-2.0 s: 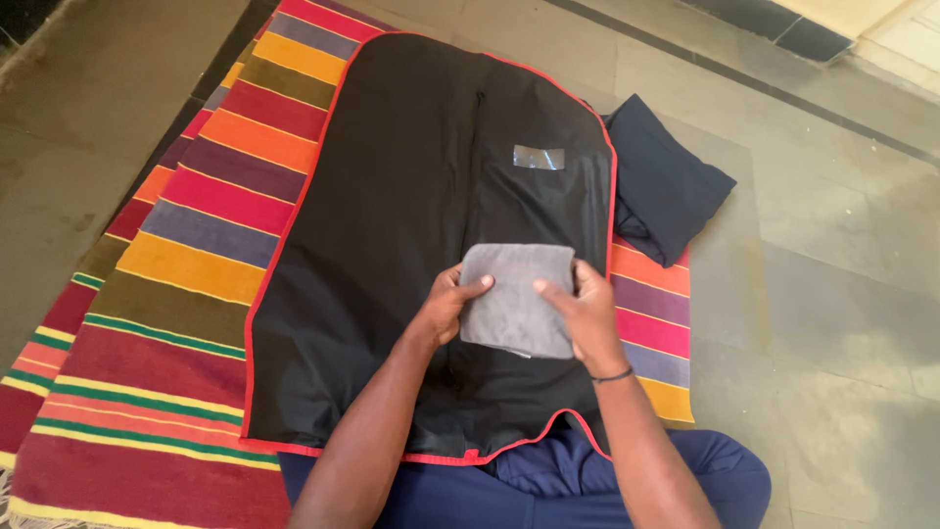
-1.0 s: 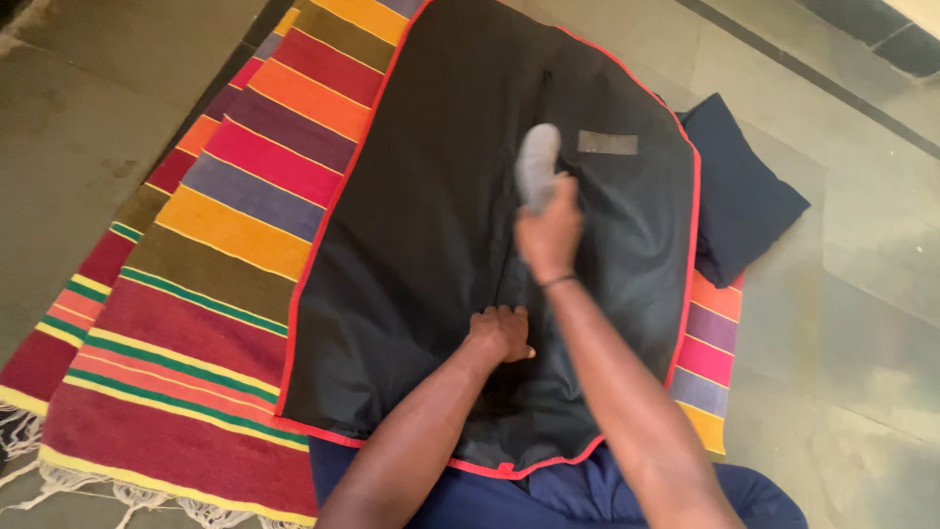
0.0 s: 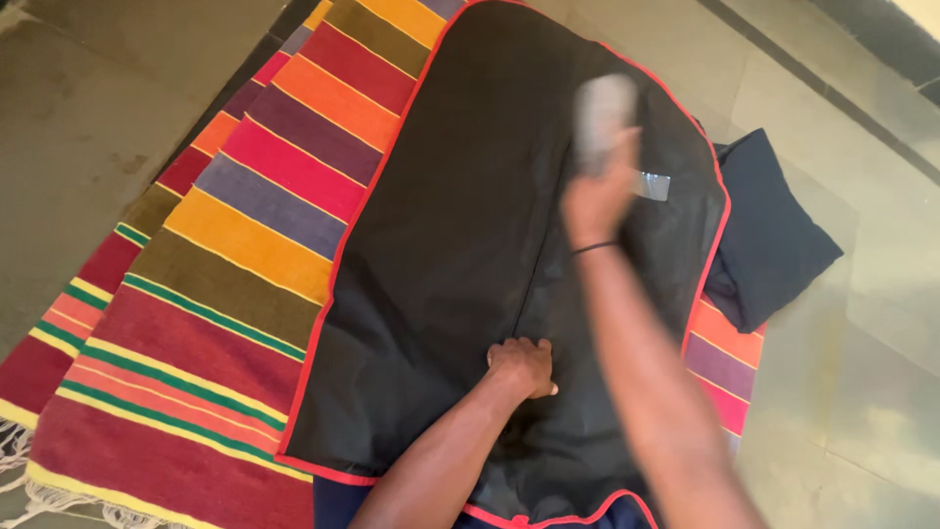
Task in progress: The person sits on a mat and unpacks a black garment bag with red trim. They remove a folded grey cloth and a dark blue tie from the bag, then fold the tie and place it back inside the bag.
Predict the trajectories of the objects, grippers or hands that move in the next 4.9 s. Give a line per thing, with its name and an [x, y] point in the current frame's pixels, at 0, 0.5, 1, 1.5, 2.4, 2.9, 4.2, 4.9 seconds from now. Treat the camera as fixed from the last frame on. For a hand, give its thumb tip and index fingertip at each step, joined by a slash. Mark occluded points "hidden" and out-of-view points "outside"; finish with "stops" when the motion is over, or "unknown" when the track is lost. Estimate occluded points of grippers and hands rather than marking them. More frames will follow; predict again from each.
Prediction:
folded grey cloth: [604, 118] [378, 295] [649, 31] [305, 159] [353, 35] [666, 113] [625, 150] [460, 205]
black garment bag with red trim: [507, 264] [531, 245] [519, 234] [526, 225] [531, 222] [537, 259] stops
right hand: [599, 167]/[622, 121] [402, 264]/[390, 256] [621, 65]/[648, 42] [347, 125]/[334, 118] [365, 49]/[367, 38] [683, 116]/[687, 112] [665, 150]/[672, 147] [489, 192]/[486, 162]

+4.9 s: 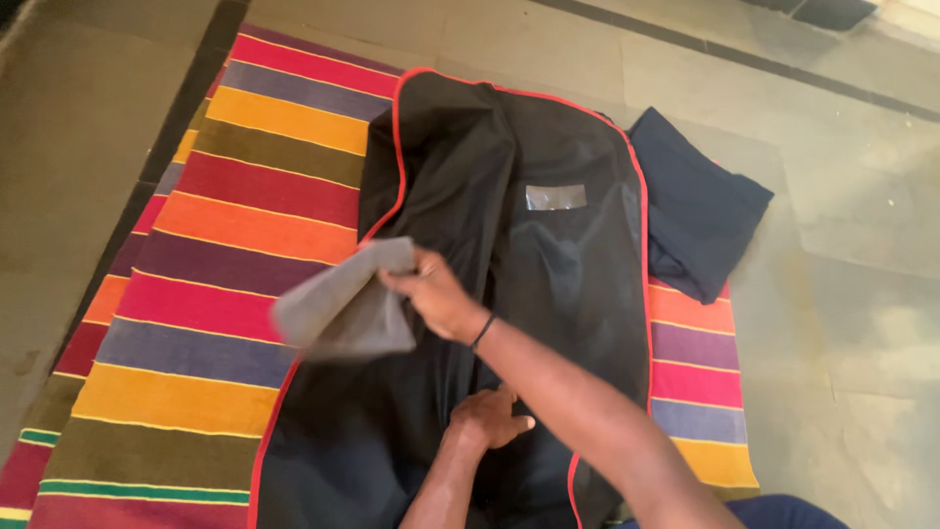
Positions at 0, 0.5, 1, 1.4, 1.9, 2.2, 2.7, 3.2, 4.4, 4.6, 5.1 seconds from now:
folded grey cloth: [350, 304] [783, 350] [660, 393] [700, 430] [700, 430] [700, 430] [638, 390] [669, 397] [684, 422] stops
black garment bag with red trim: [470, 309] [467, 324] [454, 324] [447, 335] [474, 376] [464, 383] [455, 368] [447, 372] [428, 362] [430, 368] [435, 376]
left hand: [531, 424]/[511, 393] [520, 427]/[500, 395] [478, 378]/[468, 367] [292, 363]/[242, 357] [125, 479]/[129, 478] [145, 522]/outside [282, 503]/[239, 489] outside [225, 378]/[201, 364] [220, 396]/[184, 386] [419, 410]/[419, 320]
right hand: [389, 271]/[376, 243] [797, 361]/[786, 344] [714, 383]/[735, 363] [589, 472]/[576, 420] outside outside [658, 380]/[680, 349] [689, 384]/[696, 369] [616, 377]/[622, 380] [620, 382]/[630, 382] [534, 462]/[516, 391]

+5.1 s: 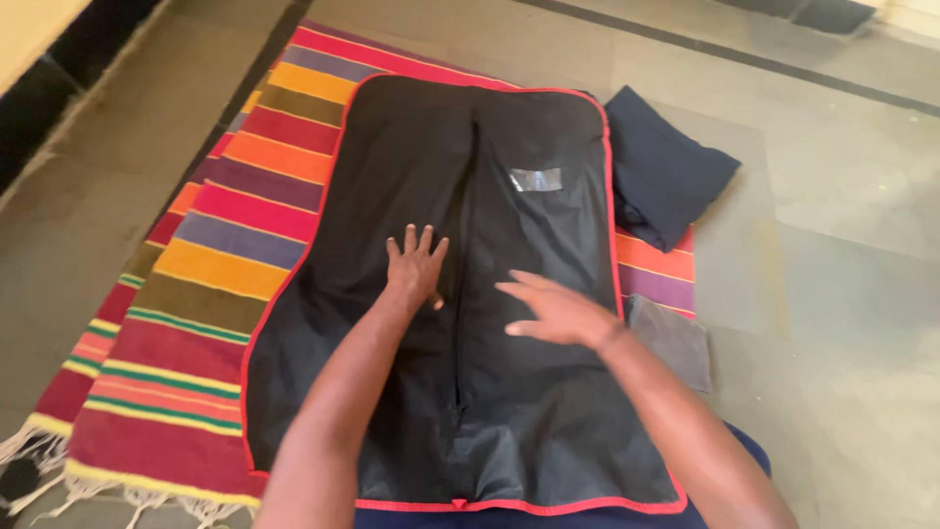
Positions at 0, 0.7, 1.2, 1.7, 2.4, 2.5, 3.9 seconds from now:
left hand: [439, 307]/[442, 239] [452, 327]/[444, 254] [459, 323]/[446, 261] [453, 322]/[437, 259] [451, 323]/[434, 261] [451, 319]/[436, 264] [452, 261]/[448, 263]
right hand: [516, 331]/[507, 282] [484, 321]/[497, 276] [489, 311]/[503, 274] [466, 285]/[493, 254] [531, 316]/[533, 291] [530, 315]/[533, 289] [501, 320]/[508, 280]

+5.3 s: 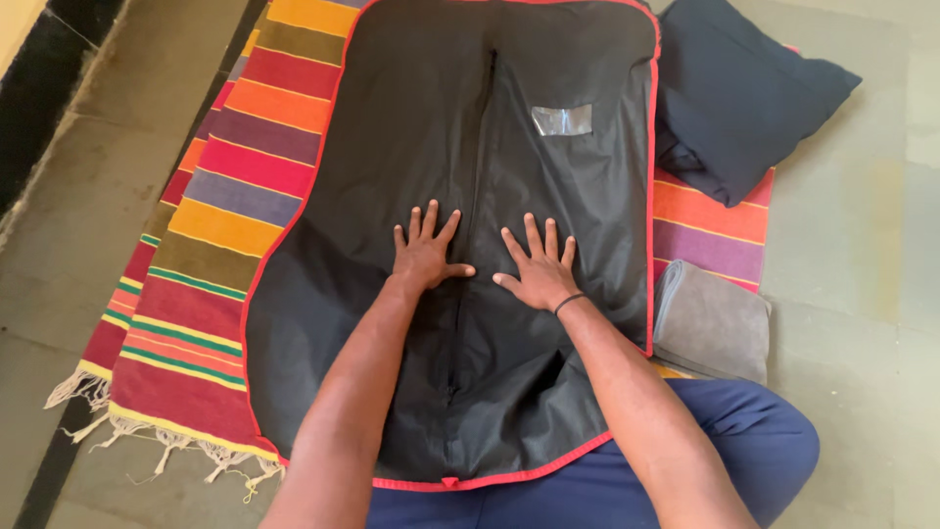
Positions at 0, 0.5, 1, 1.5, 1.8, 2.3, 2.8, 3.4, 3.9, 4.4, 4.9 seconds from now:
black garment bag with red trim: [460, 238] [468, 232] [461, 242] [464, 255] [462, 251] [464, 251] [440, 245] [445, 247] [445, 252] stops
left hand: [473, 276]/[456, 211] [462, 271]/[451, 220] [462, 255]/[453, 219] [460, 258]/[450, 222] [462, 261]/[450, 224] [472, 252]/[465, 248] [474, 309]/[477, 321] [482, 310]/[484, 326] [484, 316]/[482, 321] [480, 316]/[497, 314] [487, 322]/[492, 316]
right hand: [496, 278]/[506, 229] [500, 273]/[497, 235] [486, 302]/[479, 299] [508, 303]/[525, 297] [530, 290]/[534, 280] [518, 235]/[521, 239] [503, 223]/[507, 215] [482, 323]/[479, 311] [513, 283]/[513, 283] [503, 293]/[504, 291] [489, 311]/[485, 304]

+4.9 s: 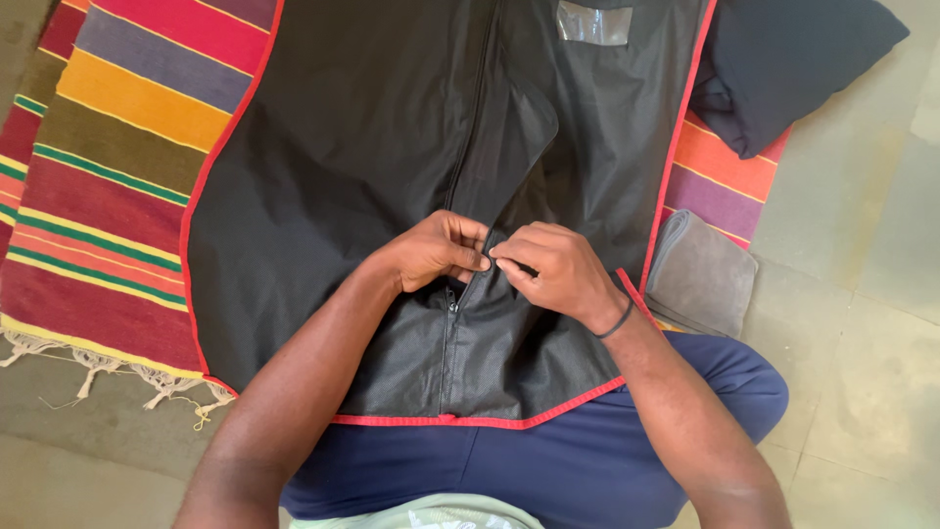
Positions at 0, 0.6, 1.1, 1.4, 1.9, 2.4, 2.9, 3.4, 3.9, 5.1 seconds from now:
black garment bag with red trim: [452, 179] [455, 175] [449, 172] [456, 174] [454, 178] [446, 184] [429, 189] [438, 175] [488, 162] [504, 164]
left hand: [489, 264]/[495, 257] [489, 266]/[501, 242] [489, 245]/[481, 244] [489, 237]/[484, 238] [486, 235]/[489, 242] [491, 240]/[482, 251] [482, 307]/[471, 287] [472, 236]/[458, 196] [575, 285]/[569, 224] [587, 261]/[588, 241]
right hand: [504, 261]/[500, 253] [526, 248]/[534, 245] [708, 160]/[732, 135] [514, 252]/[513, 241] [503, 265]/[501, 258] [654, 160]/[663, 175] [580, 252]/[585, 237] [602, 244]/[590, 219] [601, 254]/[613, 214] [599, 242]/[608, 168]

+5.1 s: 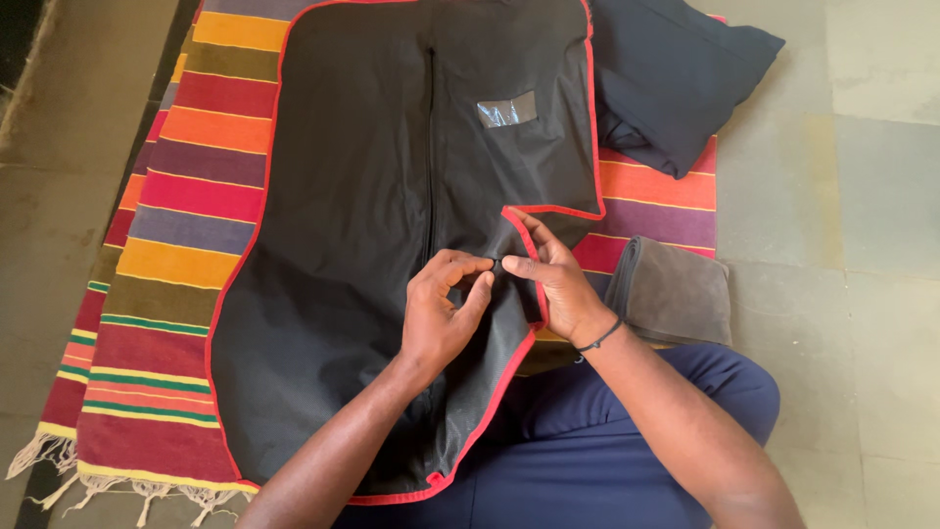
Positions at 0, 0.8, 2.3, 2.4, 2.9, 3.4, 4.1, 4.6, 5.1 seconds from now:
black garment bag with red trim: [411, 228] [412, 230] [415, 229] [413, 231] [415, 234] [420, 230] [414, 246] [455, 268] [426, 148]
left hand: [491, 279]/[487, 264] [478, 280]/[474, 279] [472, 290]/[467, 290] [463, 300]/[458, 303] [500, 299]/[485, 271] [495, 300]/[489, 298] [538, 403]/[547, 348] [254, 369]/[203, 365] [138, 227]/[138, 245]
right hand: [507, 265]/[506, 212] [500, 277]/[505, 210] [494, 269]/[498, 231] [501, 262]/[504, 230] [511, 258]/[511, 250] [509, 257]/[518, 256] [593, 284]/[558, 267] [810, 386]/[761, 328] [793, 102]/[804, 114]

